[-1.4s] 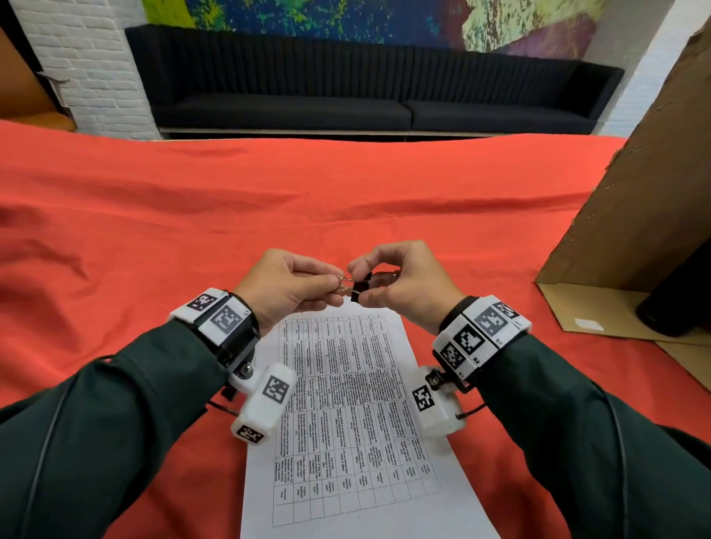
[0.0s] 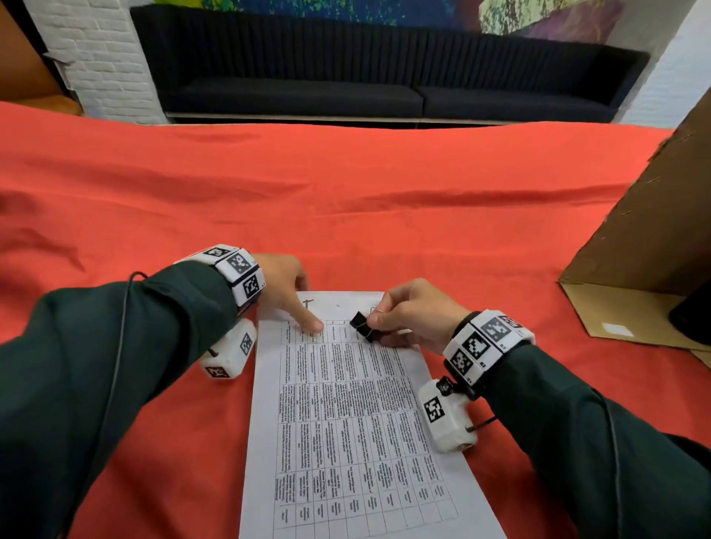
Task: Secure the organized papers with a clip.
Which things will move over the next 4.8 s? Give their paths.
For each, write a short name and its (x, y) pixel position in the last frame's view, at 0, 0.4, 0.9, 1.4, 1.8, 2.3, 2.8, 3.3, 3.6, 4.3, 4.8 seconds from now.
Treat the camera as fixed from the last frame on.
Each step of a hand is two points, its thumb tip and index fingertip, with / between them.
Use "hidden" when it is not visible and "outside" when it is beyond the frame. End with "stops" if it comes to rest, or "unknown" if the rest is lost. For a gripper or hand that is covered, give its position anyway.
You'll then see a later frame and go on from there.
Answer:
black binder clip: (363, 326) (363, 332) (362, 286) (342, 294) (342, 292) (341, 293) (339, 300) (338, 297) (338, 296) (330, 269) (334, 267)
stack of printed papers: (348, 408) (348, 408) (344, 408) (350, 409) (350, 409) (350, 409) (350, 410) (350, 407) (351, 408) (342, 394) (341, 391)
left hand: (324, 335)/(301, 309) (330, 337)/(320, 314) (330, 337)/(314, 305) (329, 339)/(303, 306) (330, 336)/(305, 307) (331, 337)/(307, 308) (331, 339)/(308, 303) (330, 328)/(309, 296) (304, 318)/(303, 314) (285, 286)/(287, 290) (298, 340)/(289, 351)
right hand: (369, 327)/(378, 323) (368, 335)/(378, 332) (370, 289)/(366, 264) (360, 297)/(344, 284) (355, 287)/(339, 275) (345, 284)/(329, 271) (340, 291)/(328, 274) (335, 285)/(327, 277) (330, 272)/(335, 280) (383, 299)/(382, 312) (385, 328)/(391, 339)

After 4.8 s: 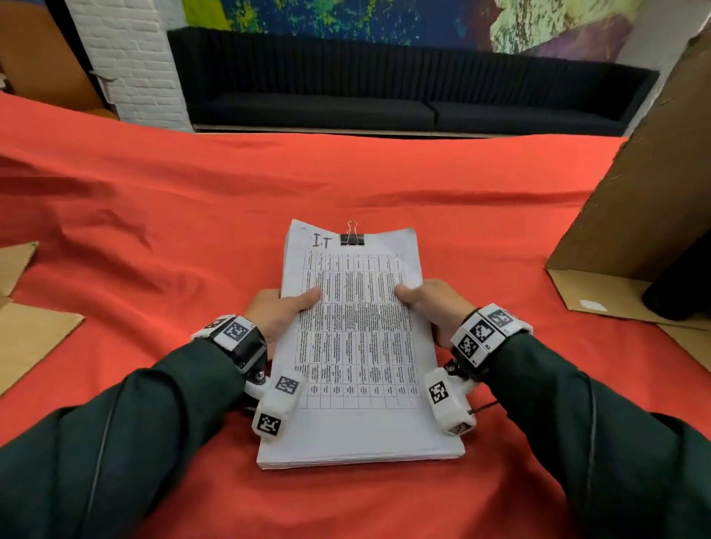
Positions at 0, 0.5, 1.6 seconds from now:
black binder clip: (352, 239) (329, 321) (360, 280)
stack of printed papers: (355, 331) (344, 425) (366, 353)
left hand: (323, 293)/(314, 305) (266, 418)/(267, 438) (290, 434)/(288, 455)
right hand: (392, 290)/(396, 302) (440, 461)/(440, 418) (459, 428)/(458, 396)

